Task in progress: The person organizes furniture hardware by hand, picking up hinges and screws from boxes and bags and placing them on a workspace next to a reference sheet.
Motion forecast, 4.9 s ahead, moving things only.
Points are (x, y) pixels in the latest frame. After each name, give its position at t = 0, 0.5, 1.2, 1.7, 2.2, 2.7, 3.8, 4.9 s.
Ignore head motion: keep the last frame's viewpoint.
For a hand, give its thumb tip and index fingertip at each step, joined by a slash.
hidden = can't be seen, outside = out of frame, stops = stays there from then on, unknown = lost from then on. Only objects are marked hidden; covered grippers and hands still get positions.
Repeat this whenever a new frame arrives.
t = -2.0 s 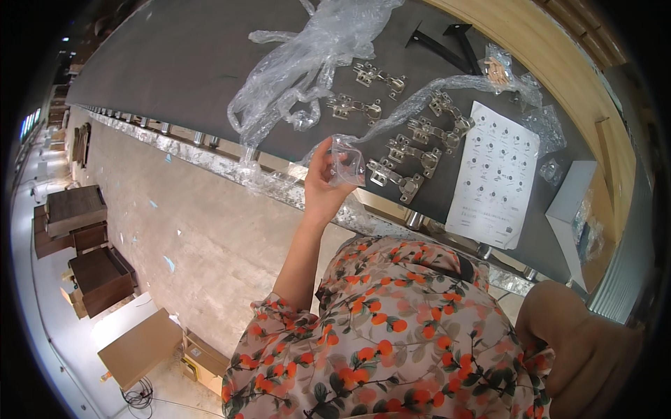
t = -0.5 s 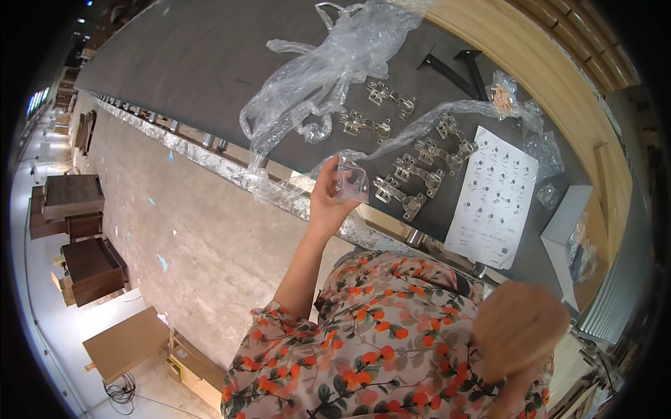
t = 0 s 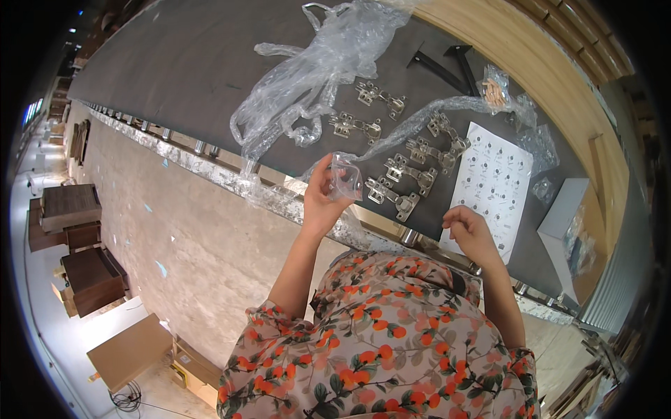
right hand: (453, 224)/(446, 221) (437, 229)/(434, 227) (434, 226)/(432, 223) (434, 225)/(431, 223) (433, 224)/(429, 222) (433, 226)/(430, 223) (432, 225)/(428, 223) (393, 210)/(397, 194)

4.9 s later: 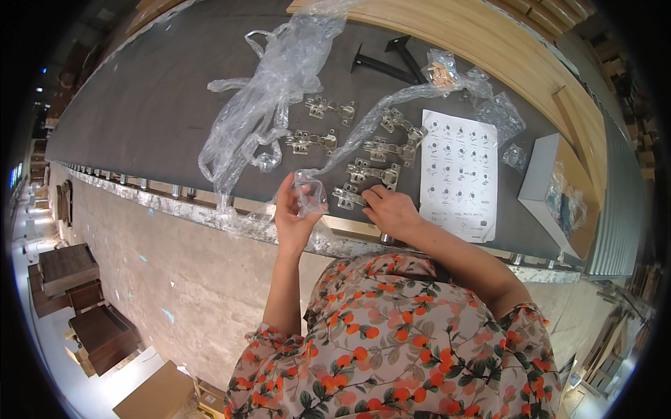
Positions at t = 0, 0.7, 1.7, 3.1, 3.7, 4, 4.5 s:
small clear plastic bag: (310, 195) (328, 198) (363, 222) (362, 220) (330, 198) (330, 196) (328, 193)
silver cabinet hinge: (355, 198) (377, 187) (379, 221) (371, 218) (365, 197) (365, 196) (365, 190)
left hand: (325, 209)/(293, 176) (341, 213)/(309, 172) (375, 228)/(364, 179) (362, 225)/(356, 217) (361, 208)/(360, 201) stops
right hand: (366, 213)/(367, 197) (388, 197)/(388, 191) (392, 230)/(381, 218) (375, 227)/(375, 215) (371, 212)/(372, 201) (372, 205)/(372, 196) (378, 199)/(373, 191)

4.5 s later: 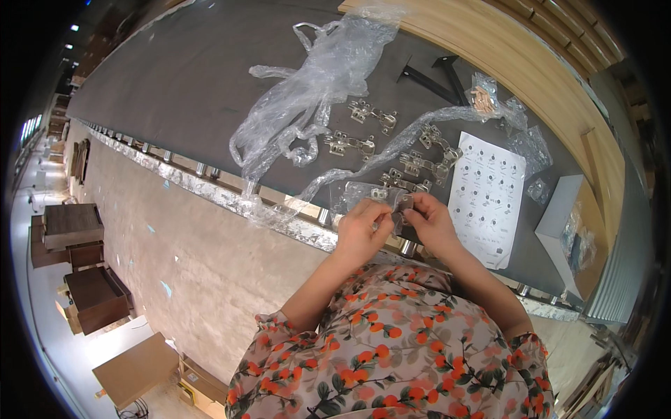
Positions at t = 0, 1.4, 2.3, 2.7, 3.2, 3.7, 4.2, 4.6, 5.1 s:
small clear plastic bag: (360, 198) (353, 200) (351, 192) (384, 222) (388, 221) (386, 229) (387, 223) (386, 220) (387, 201)
silver cabinet hinge: (394, 201) (433, 204) (406, 199) (395, 216) (397, 216) (386, 230) (385, 223) (384, 217) (382, 210)
left hand: (387, 218)/(387, 212) (375, 218)/(374, 214) (382, 216)/(380, 211) (384, 218)/(384, 216) (384, 217)/(383, 213) (379, 211)/(377, 201) (382, 206)/(384, 204) (379, 205)/(381, 203) (391, 222)/(386, 176)
right hand: (406, 212)/(402, 203) (456, 208)/(454, 201) (422, 206)/(417, 198) (401, 216)/(397, 209) (402, 221)/(398, 213) (403, 228)/(391, 220) (402, 224)/(394, 214) (395, 223)/(388, 208) (397, 205)/(390, 201)

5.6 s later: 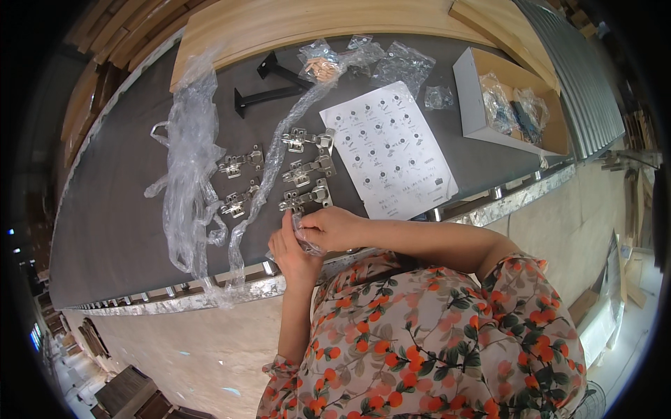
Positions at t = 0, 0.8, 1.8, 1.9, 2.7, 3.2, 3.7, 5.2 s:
small clear plastic bag: (308, 238) (303, 212) (288, 226) (289, 228) (295, 232) (297, 238) (299, 231) (293, 240)
silver cabinet hinge: (309, 243) (304, 215) (305, 217) (303, 227) (304, 234) (298, 236) (296, 234) (294, 243)
silver cabinet hinge: (306, 198) (312, 193) (329, 207) (333, 194) (337, 234) (335, 232) (331, 226) (318, 237)
left hand: (318, 237)/(287, 212) (304, 233)/(288, 201) (305, 228)/(302, 229) (301, 232)/(297, 231) (319, 241)/(313, 236) (332, 241)/(326, 236) (335, 240)/(328, 240) (310, 253)/(311, 252)
right hand: (302, 235)/(307, 238) (321, 202)/(313, 185) (336, 203)/(331, 198) (342, 195)/(338, 187) (335, 229)/(327, 227) (330, 236)/(314, 226) (337, 226)/(332, 208) (321, 243)/(313, 227)

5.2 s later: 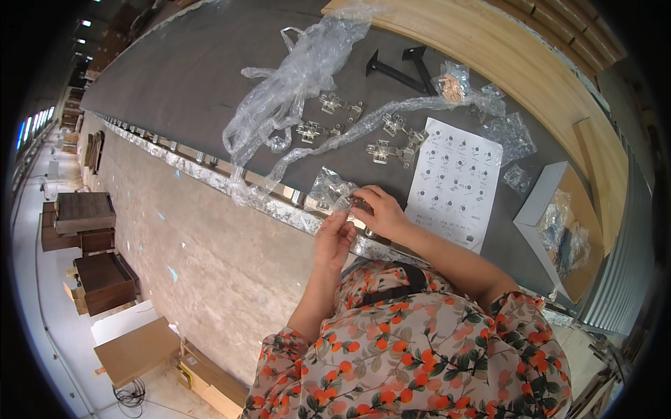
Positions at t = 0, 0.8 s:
left hand: (338, 212)/(339, 213) (337, 209)/(323, 204)

